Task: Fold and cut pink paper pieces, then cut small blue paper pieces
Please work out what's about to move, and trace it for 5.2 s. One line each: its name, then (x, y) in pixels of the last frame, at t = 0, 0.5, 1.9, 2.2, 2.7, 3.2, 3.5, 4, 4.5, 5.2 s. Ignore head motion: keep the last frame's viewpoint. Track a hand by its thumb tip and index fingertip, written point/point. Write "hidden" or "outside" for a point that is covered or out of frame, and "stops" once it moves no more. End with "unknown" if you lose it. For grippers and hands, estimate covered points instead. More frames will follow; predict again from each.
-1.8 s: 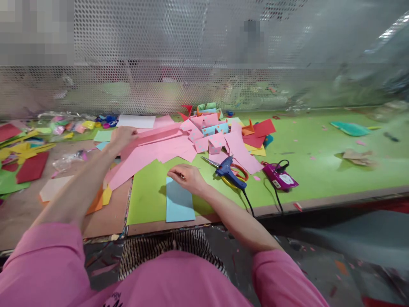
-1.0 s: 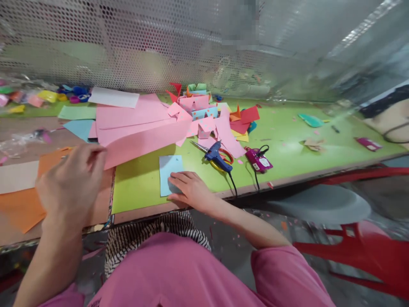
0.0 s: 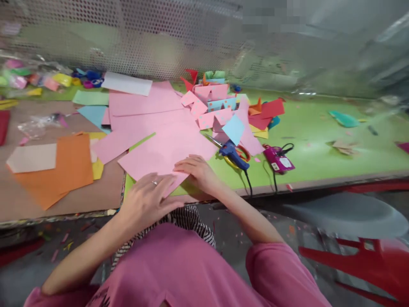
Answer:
large pink paper sheet: (165, 156) (166, 158) (165, 163) (165, 163) (169, 161) (174, 159) stops
left hand: (176, 192)/(174, 177) (132, 185)/(128, 186) (130, 182)/(122, 195) (127, 185)/(126, 184) (176, 207)/(165, 178) (177, 207)/(169, 177) (180, 210)/(169, 176) (184, 217)/(168, 175) (182, 215)/(169, 175) (177, 209)/(170, 176)
right hand: (184, 173)/(171, 172) (175, 164)/(188, 169) (178, 157)/(187, 159) (178, 157)/(186, 159) (182, 159)/(193, 161) (186, 160)/(196, 163) stops

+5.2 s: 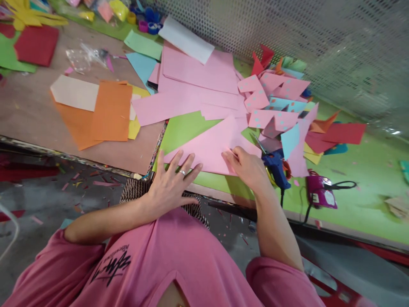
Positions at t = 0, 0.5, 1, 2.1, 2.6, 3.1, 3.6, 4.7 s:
large pink paper sheet: (212, 148) (212, 148) (211, 148) (211, 150) (218, 145) (219, 147) (221, 147) (213, 151)
left hand: (197, 199)/(201, 165) (195, 201)/(204, 168) (199, 205)/(204, 168) (199, 203)/(203, 171) (200, 203)/(201, 174) (193, 201)/(190, 164) (198, 206)/(194, 162) (163, 187)/(162, 149)
right hand: (223, 153)/(230, 161) (223, 153)/(230, 162) (223, 153)/(231, 162) (227, 152)/(230, 146) (196, 171)/(194, 150) (192, 185)/(193, 150) (188, 182)/(191, 150) (220, 196)/(227, 160)

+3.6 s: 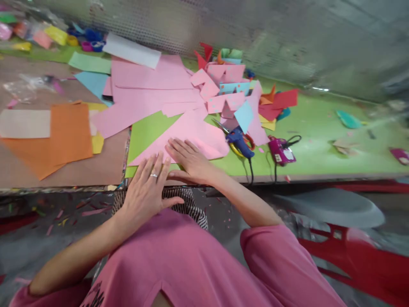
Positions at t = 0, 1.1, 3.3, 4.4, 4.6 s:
large pink paper sheet: (185, 136) (182, 142) (161, 94) (173, 154) (177, 166)
left hand: (180, 196)/(165, 156) (141, 188)/(128, 151) (131, 98)/(122, 98) (144, 136)/(140, 125) (138, 135)/(139, 141)
right hand: (166, 176)/(162, 147) (198, 180)/(197, 147) (207, 125)/(194, 125) (188, 142)/(187, 132) (193, 143)/(190, 146)

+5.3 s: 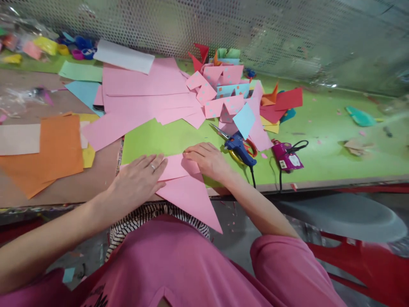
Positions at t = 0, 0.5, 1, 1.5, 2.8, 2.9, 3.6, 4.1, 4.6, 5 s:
large pink paper sheet: (182, 183) (177, 186) (175, 185) (172, 186) (167, 187) (164, 193) (154, 237) (163, 233) (151, 260) (145, 252)
left hand: (165, 178)/(167, 161) (165, 181)/(168, 165) (158, 184)/(169, 170) (168, 190)/(166, 169) (120, 178)/(132, 164) (123, 184)/(137, 173) unknown
right hand: (194, 155)/(184, 158) (177, 176)/(175, 164) (178, 178)/(178, 167) (176, 185)/(174, 162) (193, 165)/(182, 158) (197, 164)/(189, 157) (196, 194)/(187, 188) (186, 196)/(180, 195) (173, 197)/(168, 200) (176, 190)/(168, 198)

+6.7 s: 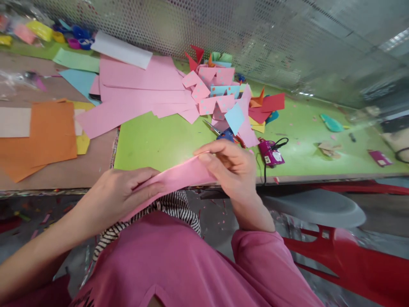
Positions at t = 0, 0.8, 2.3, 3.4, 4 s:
large pink paper sheet: (173, 181) (161, 206) (170, 178) (156, 158) (159, 159)
left hand: (163, 184)/(147, 196) (170, 189)/(170, 183) (152, 199)/(150, 164) (110, 164)/(114, 157) (93, 152)/(101, 162)
right hand: (194, 156)/(189, 158) (205, 172)/(197, 168) (204, 180)/(203, 187) (207, 152)/(201, 154) (217, 147)/(214, 149)

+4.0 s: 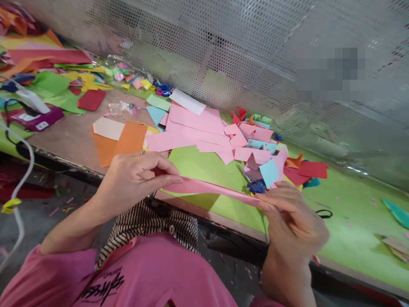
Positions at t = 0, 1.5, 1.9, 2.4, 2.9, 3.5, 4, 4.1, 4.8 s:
large pink paper sheet: (211, 189) (208, 198) (214, 198) (216, 197) (216, 197) (212, 198) (217, 147) (222, 153) (226, 188)
left hand: (183, 172)/(177, 178) (175, 182)/(177, 189) (202, 202)/(195, 178) (197, 191)/(192, 189) (204, 199)/(198, 192) (196, 189)/(197, 190) (206, 169)/(202, 169) (203, 163)/(195, 169) (211, 182)/(194, 186)
right hand: (254, 196)/(255, 197) (248, 203)/(245, 202) (239, 196)/(237, 200) (234, 199)/(234, 203) (229, 201)/(229, 204) (226, 200)/(224, 204) (196, 193)/(194, 186) (187, 200)/(194, 183) (242, 166)/(242, 156)

